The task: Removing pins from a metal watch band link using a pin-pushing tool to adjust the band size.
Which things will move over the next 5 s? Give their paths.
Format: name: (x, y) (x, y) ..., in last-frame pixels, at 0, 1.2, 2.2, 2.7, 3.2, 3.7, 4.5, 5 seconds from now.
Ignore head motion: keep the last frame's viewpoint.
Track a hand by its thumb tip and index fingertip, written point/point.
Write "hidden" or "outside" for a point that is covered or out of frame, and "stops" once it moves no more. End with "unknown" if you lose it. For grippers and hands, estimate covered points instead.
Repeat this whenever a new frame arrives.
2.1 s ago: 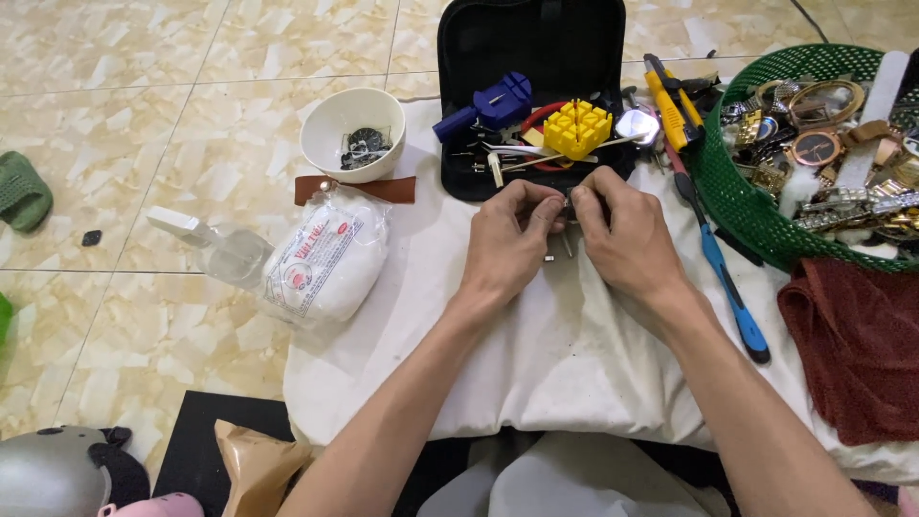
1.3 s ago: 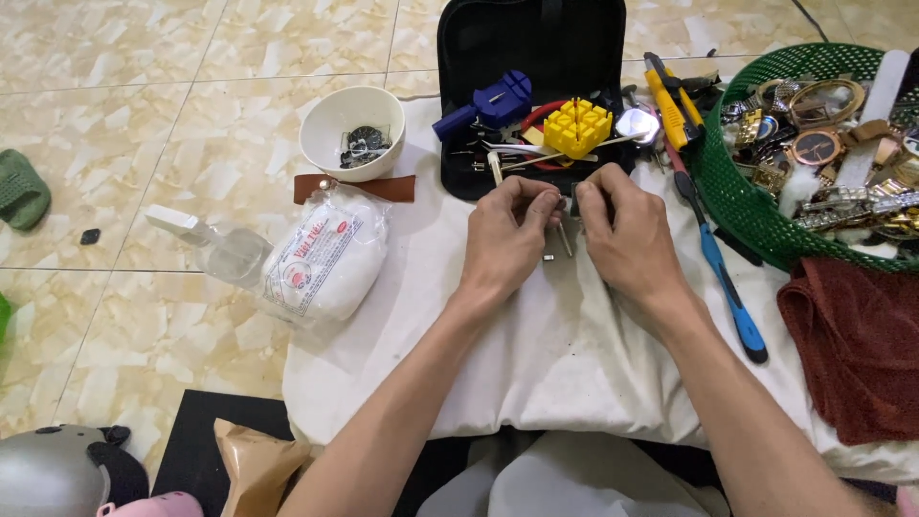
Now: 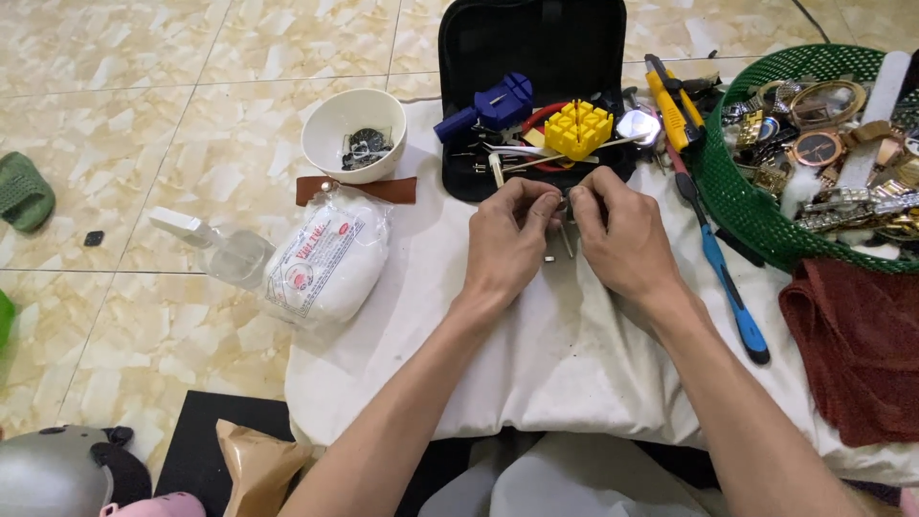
dark metal watch band piece: (569, 205) (572, 201) (580, 192) (577, 196) (578, 197) (580, 195) (592, 189) (592, 188)
left hand: (549, 197)/(559, 195) (548, 193)/(555, 191) (580, 206)/(575, 195) (557, 196)/(560, 180) (567, 198)/(568, 187) (552, 186)/(564, 181) (540, 176)/(560, 188) (536, 176)/(553, 189)
right hand: (583, 189)/(577, 205) (588, 185)/(575, 204) (596, 184)/(582, 200) (595, 184)/(581, 201) (593, 184)/(581, 201) (596, 181)/(584, 199) (610, 177)/(593, 193) (608, 175)/(594, 192)

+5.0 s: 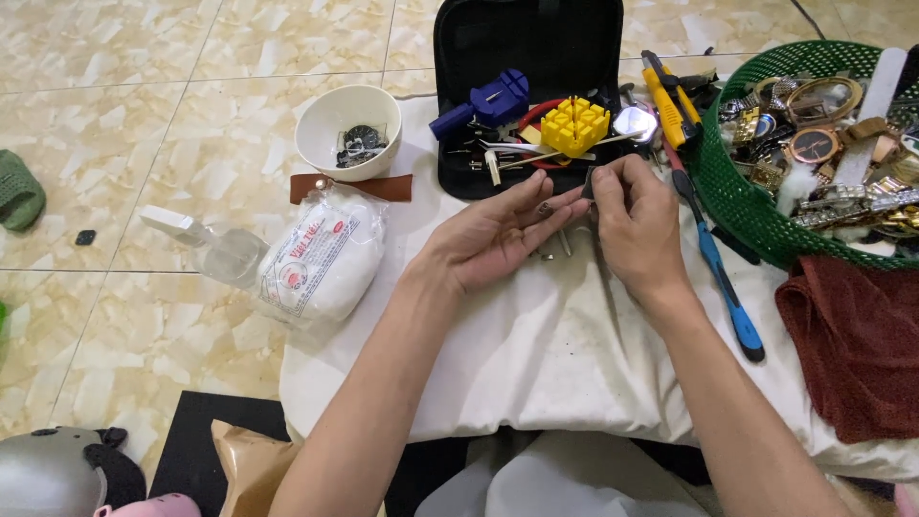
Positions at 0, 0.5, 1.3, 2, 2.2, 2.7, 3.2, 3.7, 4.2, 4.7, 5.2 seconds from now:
dark metal watch band piece: (589, 184) (584, 187) (584, 187) (579, 190) (578, 191) (575, 193) (576, 194) (572, 197) (573, 197) (576, 193) (599, 185)
small silver watch link: (544, 210) (544, 214) (551, 205) (556, 198) (555, 197) (556, 199) (563, 204) (566, 206) (567, 204) (570, 203) (561, 193)
left hand: (533, 172)/(550, 185) (530, 189)/(538, 200) (541, 189)/(554, 171) (548, 192)/(572, 186) (543, 194)/(570, 183) (542, 196)/(565, 186) (550, 191)/(567, 193) (559, 207)/(562, 180) (558, 204)/(568, 188) (565, 208)/(567, 196) (560, 199)/(559, 185)
right hand: (605, 171)/(591, 188) (602, 176)/(586, 191) (604, 174)/(590, 189) (593, 177)/(582, 195) (593, 177)/(581, 197) (588, 182)/(579, 198) (590, 178)/(579, 197) (587, 183)/(579, 201) (589, 183)/(580, 204) (589, 179)/(582, 204) (616, 174)/(605, 187)

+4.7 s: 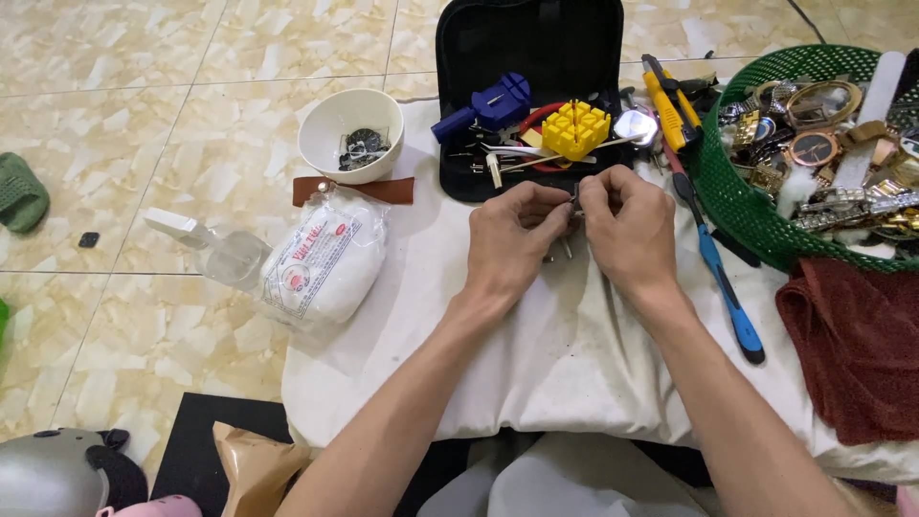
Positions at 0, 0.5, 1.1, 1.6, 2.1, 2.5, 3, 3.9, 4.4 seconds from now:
dark metal watch band piece: (579, 197) (602, 189) (622, 199) (619, 204) stops
small silver watch link: (573, 207) (563, 197) (555, 246) stops
metal tweezers: (513, 149) (513, 149) (513, 149) (513, 149) (513, 149) (513, 149) (515, 151) (520, 154) (536, 165)
left hand: (567, 212)/(569, 200) (562, 203)/(562, 189) (547, 219)/(550, 214) (559, 233)/(547, 179) (532, 206)/(528, 174) (581, 191)/(613, 154) (561, 198)/(561, 181) (556, 192)/(547, 182) (506, 169)/(508, 170)
right hand: (591, 184)/(584, 208) (618, 178)/(607, 191) (628, 174)/(619, 213) (619, 208)/(610, 205) (617, 198)/(627, 209) (633, 196)/(639, 187) (638, 198)/(634, 193) (591, 195)/(584, 187) (570, 191)/(560, 180)

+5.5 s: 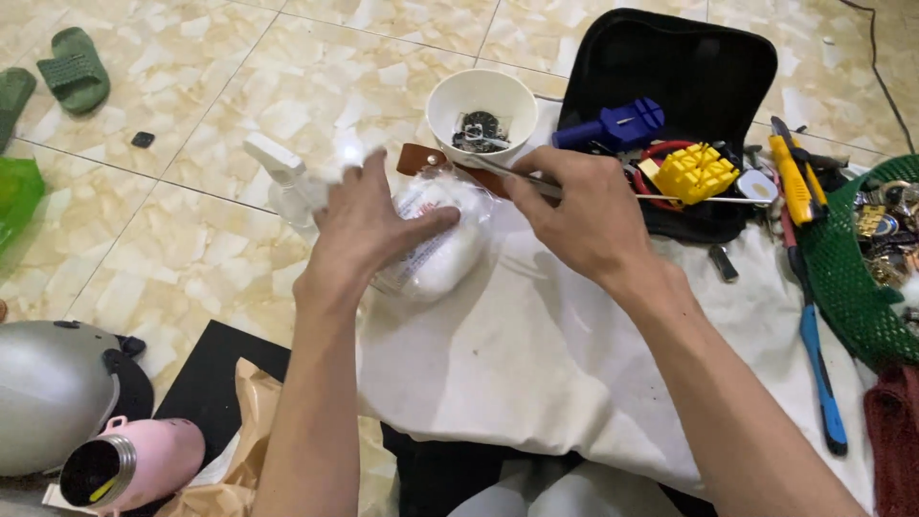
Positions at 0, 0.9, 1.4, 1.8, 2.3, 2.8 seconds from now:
metal tweezers: (514, 175) (446, 191) (410, 216) (398, 227) (408, 227) (404, 217)
plastic bag of cotton wool: (435, 237) (398, 251) (377, 274) (374, 279) (387, 269) (393, 268)
left hand: (453, 216)/(380, 159) (412, 250)/(381, 188) (390, 275)/(355, 214) (396, 281)/(352, 220) (406, 266)/(366, 234) (411, 262)/(368, 236)
right hand: (516, 180)/(513, 172) (451, 196)/(446, 194) (432, 220)/(434, 233) (415, 233)/(418, 234) (415, 236)/(411, 252) (420, 234)/(413, 251)

